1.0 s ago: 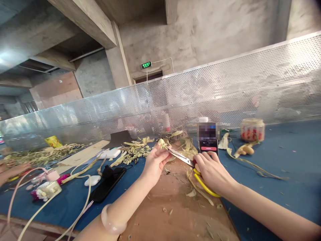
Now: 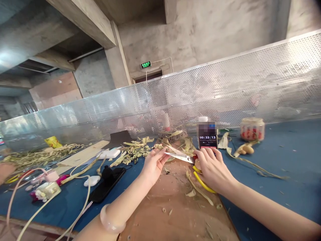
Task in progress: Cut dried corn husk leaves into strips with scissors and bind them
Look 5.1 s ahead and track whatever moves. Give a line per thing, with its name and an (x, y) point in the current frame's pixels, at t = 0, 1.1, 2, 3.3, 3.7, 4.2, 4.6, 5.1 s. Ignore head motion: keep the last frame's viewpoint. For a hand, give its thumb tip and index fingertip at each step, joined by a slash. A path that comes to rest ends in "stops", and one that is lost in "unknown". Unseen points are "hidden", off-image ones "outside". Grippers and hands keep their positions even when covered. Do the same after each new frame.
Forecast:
scissors with red and yellow handles: (193, 161) (193, 161) (196, 157) (196, 155) (195, 156) (197, 152) stops
small bound corn husk bundle: (160, 147) (159, 147) (162, 145) (167, 145) (169, 147) (174, 150) (172, 146) (168, 144)
left hand: (165, 150)/(162, 149) (165, 151)/(162, 150) (163, 150)/(161, 148) (167, 153)/(167, 147) (168, 155)/(169, 150) (170, 155)/(171, 147) (164, 151)/(166, 149) (163, 151)/(164, 148)
right hand: (195, 165)/(195, 156) (199, 162)/(196, 159) (198, 160)/(197, 154) (199, 160)/(197, 152) (198, 161)/(196, 151) (200, 157)/(197, 146) stops

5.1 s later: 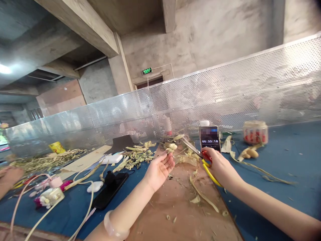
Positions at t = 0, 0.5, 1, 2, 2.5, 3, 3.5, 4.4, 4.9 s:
scissors with red and yellow handles: (201, 155) (199, 158) (199, 159) (200, 163) stops
small bound corn husk bundle: (171, 149) (172, 152) (173, 158) (175, 161) stops
left hand: (166, 156)/(167, 153) (166, 156)/(166, 156) (168, 159)/(169, 160) (170, 161)/(172, 159) (170, 162)/(174, 158) stops
right hand: (204, 161)/(201, 152) (205, 165)/(200, 156) (205, 167)/(200, 156) (200, 168)/(199, 158) (201, 168)/(199, 157) (200, 168)/(199, 157) (201, 168)/(198, 158) stops

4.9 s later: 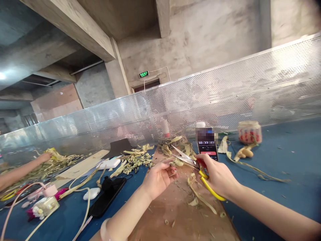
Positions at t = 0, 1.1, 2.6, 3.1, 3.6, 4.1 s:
small bound corn husk bundle: (173, 163) (173, 164) (173, 164) (173, 164) (175, 162) (174, 154)

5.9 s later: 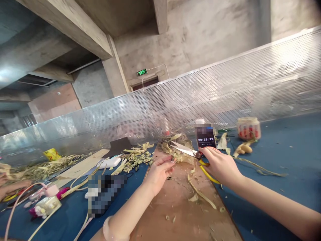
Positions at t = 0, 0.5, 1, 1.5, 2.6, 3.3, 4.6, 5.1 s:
scissors with red and yellow handles: (197, 155) (199, 157) (202, 155) (199, 160) (197, 161) (192, 164) stops
small bound corn husk bundle: (174, 157) (173, 157) (173, 154) (171, 152) (168, 152) (168, 158) (174, 165) (174, 164)
left hand: (173, 163)/(171, 158) (172, 164)/(171, 159) (169, 162)/(168, 158) (167, 161)/(167, 157) (165, 159)/(164, 155) (170, 162)/(170, 160) (174, 165)/(175, 163) (173, 165)/(175, 164)
right hand: (205, 159)/(201, 155) (208, 162)/(203, 158) (207, 161)/(205, 153) (207, 166)/(202, 160) (203, 167)/(200, 160) (197, 171)/(194, 160) (200, 170)/(194, 164) (201, 169)/(196, 165)

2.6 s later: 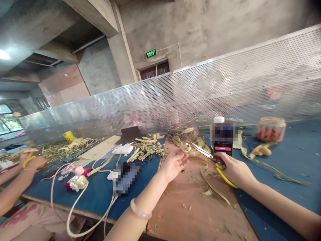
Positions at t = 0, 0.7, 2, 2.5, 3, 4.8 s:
scissors with red and yellow handles: (214, 159) (212, 161) (212, 163) (212, 162) (216, 156) (155, 156)
small bound corn husk bundle: (186, 149) (187, 154) (193, 162) (193, 161) (175, 148) hidden
left hand: (183, 155)/(181, 150) (189, 159)/(189, 157) (193, 162)/(194, 160) (192, 162)/(194, 160) (178, 157)/(177, 156) unknown
right hand: (218, 164)/(215, 157) (213, 167)/(210, 158) (215, 167)/(210, 161) (217, 166)/(211, 162) (218, 162)/(215, 155) (235, 147)/(235, 145)

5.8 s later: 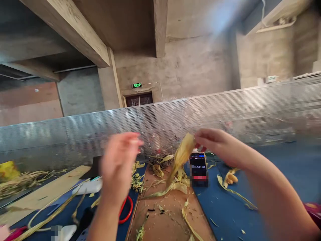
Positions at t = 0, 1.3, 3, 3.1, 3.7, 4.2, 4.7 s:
broad pale corn husk leaf: (182, 155) (136, 161) (159, 145) (159, 153) (156, 179) (153, 186) (154, 185)
tangled bunch of dried husk leaves: (177, 171) (177, 171) (170, 170) (170, 168) (167, 159) (157, 170) (158, 168)
left hand: (147, 146)/(150, 140) (131, 148)/(125, 151) (160, 156)/(159, 163) (159, 161)/(157, 169) (156, 174)/(153, 182) (151, 164)/(153, 165) (158, 170)/(153, 163)
right hand: (195, 138)/(194, 145) (175, 180)/(175, 177) (169, 157)/(168, 164) unknown

